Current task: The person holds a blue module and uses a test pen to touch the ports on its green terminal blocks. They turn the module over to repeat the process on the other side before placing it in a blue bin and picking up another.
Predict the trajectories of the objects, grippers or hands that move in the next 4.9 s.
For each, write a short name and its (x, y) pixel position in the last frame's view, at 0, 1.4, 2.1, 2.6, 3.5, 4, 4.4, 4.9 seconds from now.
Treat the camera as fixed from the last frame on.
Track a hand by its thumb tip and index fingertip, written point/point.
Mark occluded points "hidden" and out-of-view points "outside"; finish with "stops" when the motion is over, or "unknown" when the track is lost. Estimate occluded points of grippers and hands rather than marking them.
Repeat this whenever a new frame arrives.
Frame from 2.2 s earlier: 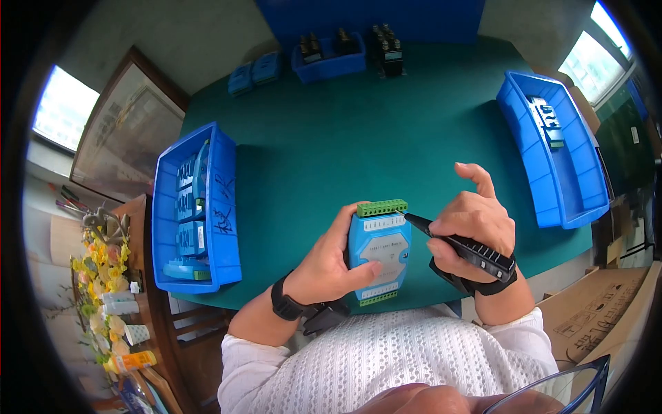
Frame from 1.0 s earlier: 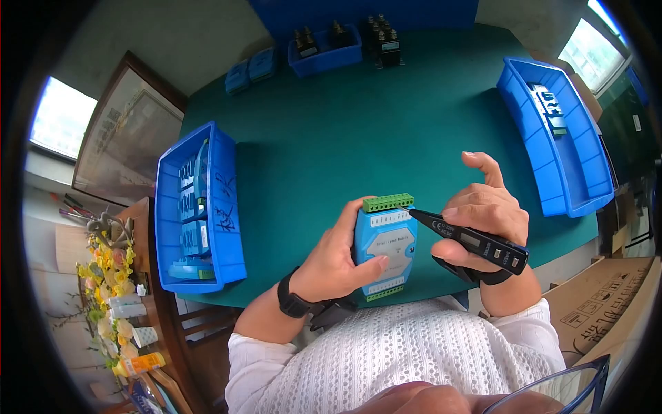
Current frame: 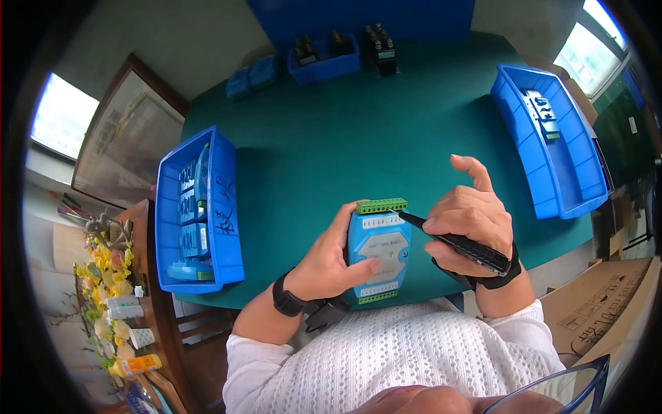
blue module with green terminal blocks: (380, 252) (376, 251) (373, 241) stops
black test pen: (455, 241) (452, 226) (431, 243) (435, 239) (436, 243) (438, 243) (439, 236) (444, 237)
left hand: (379, 262)/(375, 203) (375, 263)/(371, 204) (374, 251)/(361, 196) stops
right hand: (418, 240)/(431, 230) (420, 240)/(427, 216) (412, 240)/(407, 234) (405, 243)/(412, 225) (392, 255)/(424, 232) (394, 259)/(425, 230) (394, 251)/(422, 224) (400, 249)/(426, 224)

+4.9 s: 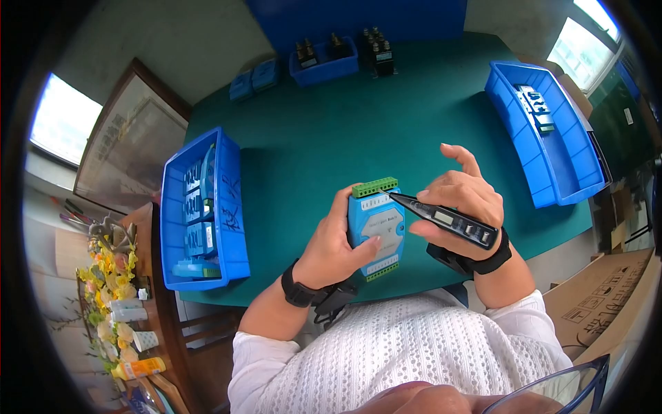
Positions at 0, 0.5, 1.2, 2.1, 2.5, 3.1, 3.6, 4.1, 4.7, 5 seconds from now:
black test pen: (444, 217) (440, 218) (440, 219) (437, 224) (436, 230) (435, 220) (432, 221) (433, 231) (436, 225) (434, 225)
right hand: (402, 231)/(425, 206) (402, 231)/(423, 206) (417, 221)/(417, 212) (403, 234)/(416, 209) (394, 244)/(425, 218) (397, 230)/(415, 207) (410, 225)/(409, 210) (390, 244)/(413, 213) (399, 232)/(415, 212) (398, 228)/(411, 213)

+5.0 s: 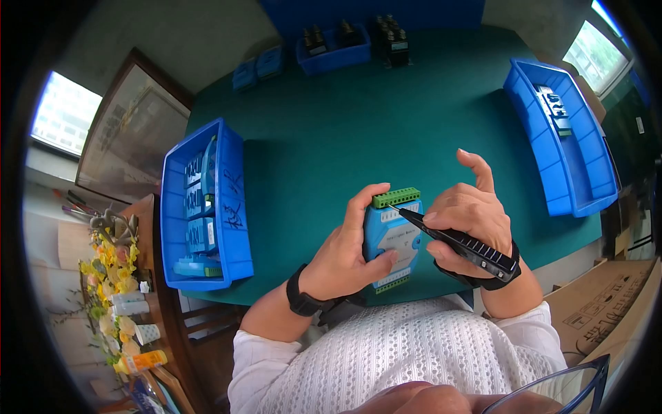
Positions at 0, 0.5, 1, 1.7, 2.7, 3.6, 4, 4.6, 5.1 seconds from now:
blue module with green terminal blocks: (394, 239) (393, 237) (394, 238) (390, 238) (388, 234) (387, 235) (383, 231) (333, 170) (307, 171)
black test pen: (456, 241) (455, 240) (459, 246) (459, 237) (448, 237) (448, 249) (444, 241) (457, 141) (457, 148)
left hand: (394, 256)/(382, 185) (393, 252)/(382, 184) (395, 253)/(382, 185) (393, 251)/(376, 183) (388, 250)/(374, 181) (391, 247)/(371, 181) (386, 244)/(363, 177) (297, 171)/(334, 151) (255, 174)/(325, 148)
right hand: (417, 242)/(432, 226) (422, 243)/(429, 229) (409, 262)/(441, 227) (412, 258)/(438, 224) (420, 239)/(420, 228) (398, 259)/(428, 229) (399, 248)/(416, 223) (461, 137)/(446, 131) (467, 137)/(450, 142)

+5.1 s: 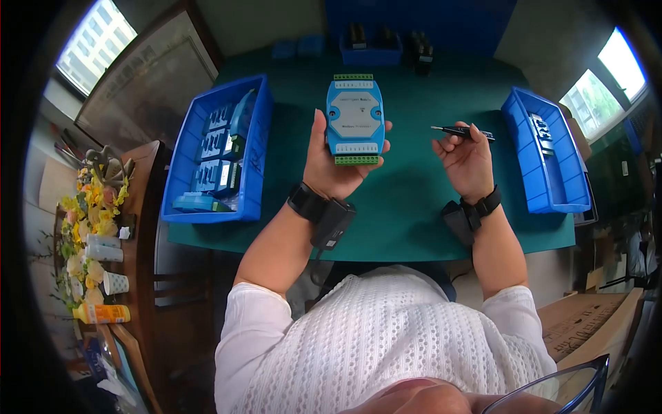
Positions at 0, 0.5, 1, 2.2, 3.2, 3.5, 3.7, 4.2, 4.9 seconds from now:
blue module with green terminal blocks: (355, 119) (355, 116) (363, 127) (373, 133) (374, 136) (371, 133) stops
black test pen: (463, 132) (454, 145) (456, 174) (457, 185) (450, 195) (449, 185) (458, 175) (456, 167) (451, 181)
left hand: (312, 110)/(372, 107) (315, 109)/(373, 114) (313, 122)/(381, 129) (320, 128)/(389, 133) (320, 132)/(383, 131) (320, 125)/(383, 131) (321, 125)/(384, 133) (320, 125)/(384, 132) (313, 127)/(379, 128)
right hand: (472, 126)/(460, 126) (451, 144)/(442, 132) (455, 192)/(445, 165) (431, 212)/(439, 175) (414, 216)/(437, 183) (418, 198)/(430, 176) (443, 192)/(446, 169) (461, 182)/(457, 158) (446, 204)/(443, 173)

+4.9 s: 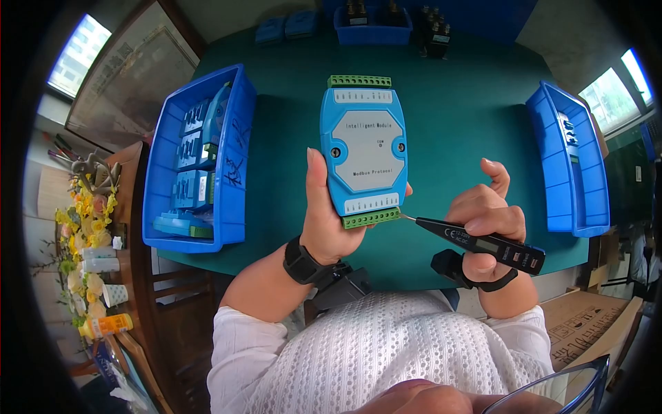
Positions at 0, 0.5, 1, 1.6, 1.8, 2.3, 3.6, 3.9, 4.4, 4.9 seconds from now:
blue module with green terminal blocks: (365, 151) (368, 154) (368, 155) (374, 155) stops
black test pen: (479, 241) (470, 252) (476, 253) (473, 253) (479, 255) (471, 252) (468, 258) (462, 257) (468, 260) (461, 261)
left hand: (288, 149)/(383, 142) (293, 155)/(383, 142) (287, 159)/(382, 141) (303, 155)/(390, 146) (300, 153)/(387, 144) (303, 152)/(389, 143) (301, 158)/(387, 141) (310, 155)/(387, 140) (319, 148)/(394, 145) (308, 152)/(390, 144)
right hand: (467, 277)/(470, 226) (433, 286)/(465, 233) (441, 290)/(471, 236) (434, 278)/(456, 236) (443, 280)/(464, 237) (433, 273)/(454, 234) (436, 292)/(453, 245) (426, 271)/(444, 243) (434, 265)/(450, 247) (425, 277)/(446, 249)

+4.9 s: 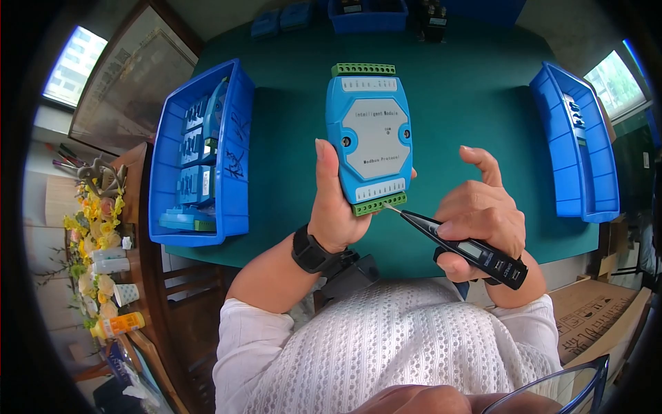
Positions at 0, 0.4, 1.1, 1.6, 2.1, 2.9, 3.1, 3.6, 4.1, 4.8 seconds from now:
blue module with green terminal blocks: (371, 139) (370, 140) (378, 142) (372, 136) (369, 137) (371, 140) (372, 140) (378, 141) (383, 144) (386, 147)
black test pen: (462, 245) (458, 254) (475, 226) (463, 247) (456, 247) (456, 249) (457, 248) (454, 254) (461, 256) (454, 260)
left hand: (301, 138)/(387, 127) (294, 149)/(384, 126) (316, 140)/(392, 128) (297, 135)/(389, 130) (294, 140)/(386, 126) unknown
right hand: (423, 263)/(446, 233) (420, 278)/(436, 237) (437, 250)/(450, 210) (427, 270)/(449, 231) (417, 272)/(442, 232) (417, 278)/(438, 232) (416, 272)/(442, 232) (409, 265)/(435, 238) (418, 266)/(444, 238) (419, 260)/(435, 241)

